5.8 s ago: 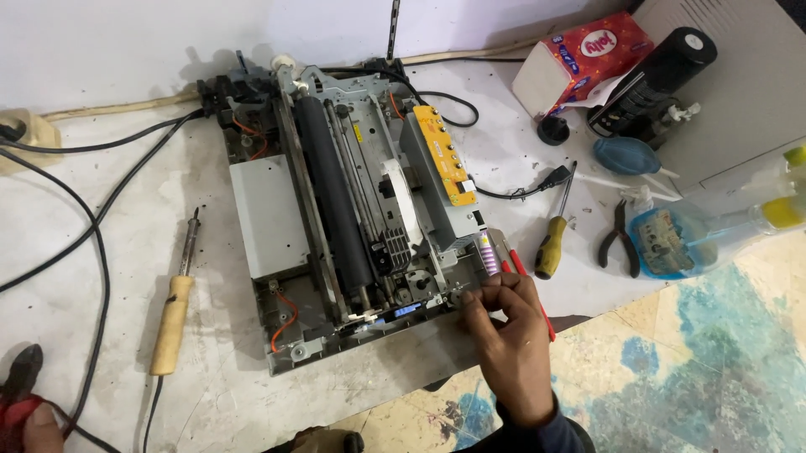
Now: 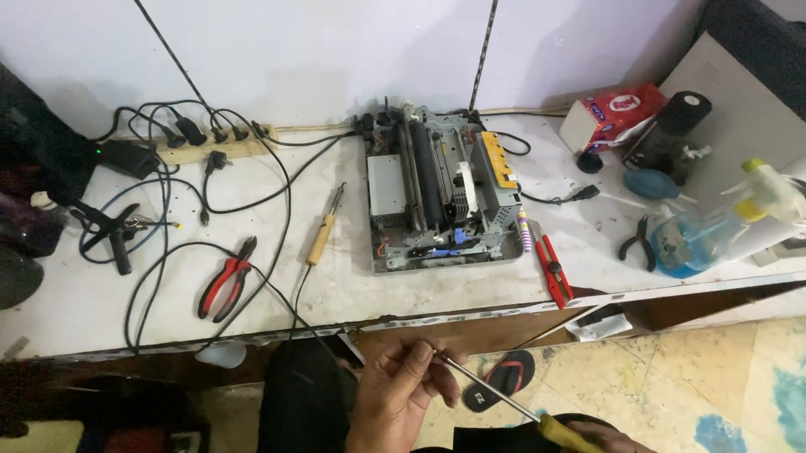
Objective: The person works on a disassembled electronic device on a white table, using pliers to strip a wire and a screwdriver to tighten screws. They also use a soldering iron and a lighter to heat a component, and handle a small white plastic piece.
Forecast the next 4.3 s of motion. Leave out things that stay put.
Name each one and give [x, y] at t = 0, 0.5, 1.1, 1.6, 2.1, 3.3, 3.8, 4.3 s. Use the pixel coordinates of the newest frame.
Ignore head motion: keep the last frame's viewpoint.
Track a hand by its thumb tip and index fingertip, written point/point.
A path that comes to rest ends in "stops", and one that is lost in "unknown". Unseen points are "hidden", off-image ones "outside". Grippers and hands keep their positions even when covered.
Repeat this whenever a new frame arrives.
yellow-handled screwdriver: hidden [528, 417] [665, 376] [604, 218] [556, 210] [551, 208] [550, 207] [524, 203]
left hand: [427, 347]/[443, 348] [423, 347]/[437, 345] [452, 407]/[460, 424] [387, 391]/[381, 373] [402, 428]/[406, 401] [399, 416]/[400, 394] [401, 420]/[402, 393] [409, 427]/[409, 399]

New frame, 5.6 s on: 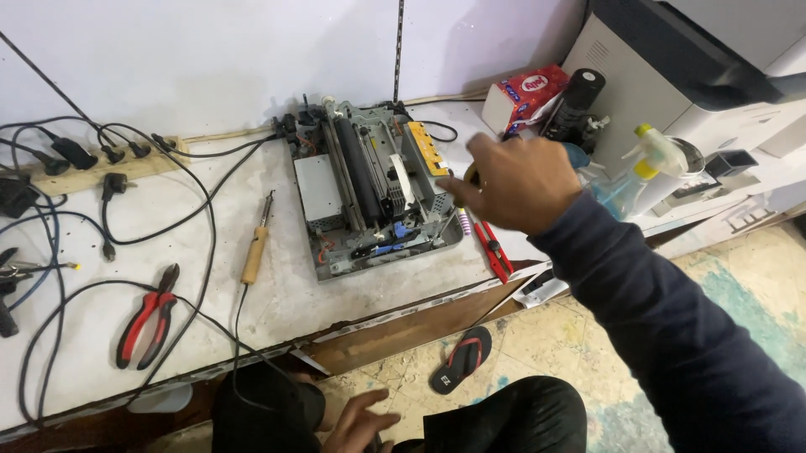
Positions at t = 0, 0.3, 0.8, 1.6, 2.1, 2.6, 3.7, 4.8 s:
yellow-handled screwdriver: [463, 191] [453, 209] [453, 184] hidden hidden hidden [570, 220] [569, 299]
left hand: [394, 431]/[395, 400] [409, 293]/[405, 254] [464, 196]/[452, 191] [465, 202]/[465, 194] [468, 204]/[465, 188] [449, 199]/[459, 199] [420, 322]/[416, 299] [461, 278]/[442, 286]
right hand: [440, 176]/[480, 160] [439, 166]/[474, 164] [441, 177]/[470, 170] [448, 175]/[470, 153] [449, 178]/[471, 157] [446, 178]/[463, 164] [613, 228]/[629, 233] [607, 318]/[614, 321]

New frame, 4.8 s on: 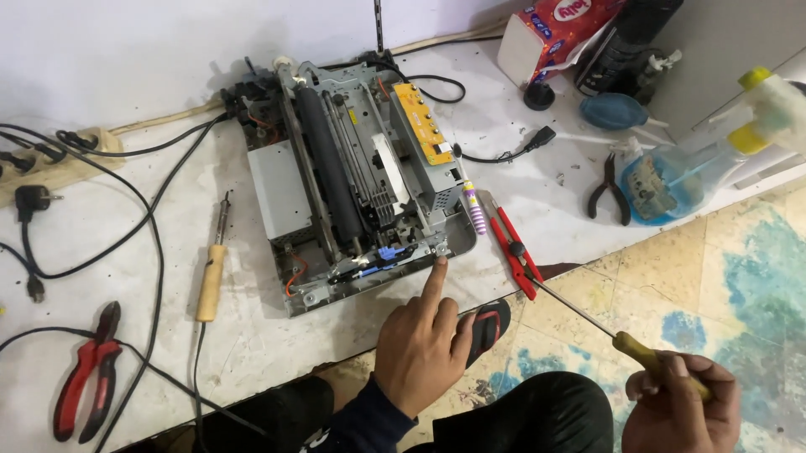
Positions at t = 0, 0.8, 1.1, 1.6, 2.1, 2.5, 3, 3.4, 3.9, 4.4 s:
yellow-handled screwdriver: [623, 342] [608, 335] [610, 331] [567, 253] [558, 232] stops
left hand: [470, 315]/[445, 327] [475, 306]/[452, 307] [495, 342]/[479, 308] [390, 431]/[392, 436] [303, 431]/[294, 402] [195, 342]/[174, 334] [286, 340]/[264, 306] [308, 267]/[272, 239] [331, 203]/[245, 206] [321, 209]/[246, 216]
right hand: [675, 364]/[685, 368] [657, 349]/[667, 352] [662, 347]/[670, 350] [579, 284]/[600, 266] [564, 274]/[590, 252] [574, 322]/[600, 304] [428, 435]/[423, 421] [450, 417]/[447, 399] [455, 406]/[467, 380] [442, 250]/[452, 241]

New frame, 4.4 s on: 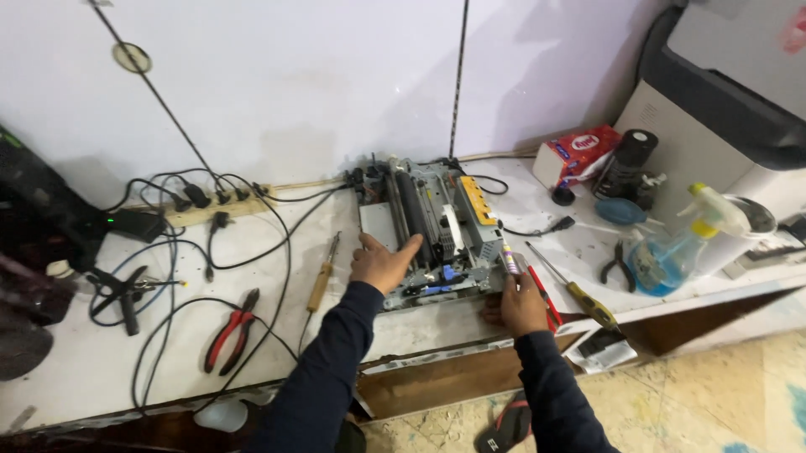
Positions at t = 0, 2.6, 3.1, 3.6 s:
disassembled printer chassis: [431, 233] [476, 277] [463, 270] [440, 278]
right hand: [487, 278]/[494, 279] [433, 174]/[421, 179] [403, 169]/[398, 176] [561, 245]/[559, 235]

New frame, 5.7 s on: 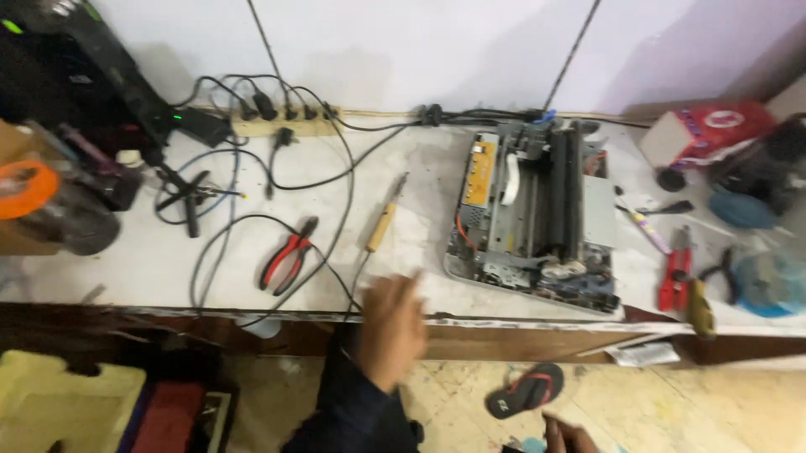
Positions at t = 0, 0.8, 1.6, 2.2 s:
red utility knife: [676, 274] [684, 247] [693, 272] [635, 421]
left hand: [428, 307]/[428, 280] [396, 321]/[408, 313] [393, 367]/[400, 356] [440, 246]/[443, 253]
right hand: [555, 416]/[549, 419] [659, 265]/[675, 263] [673, 285]/[666, 281] [648, 398]/[640, 371]

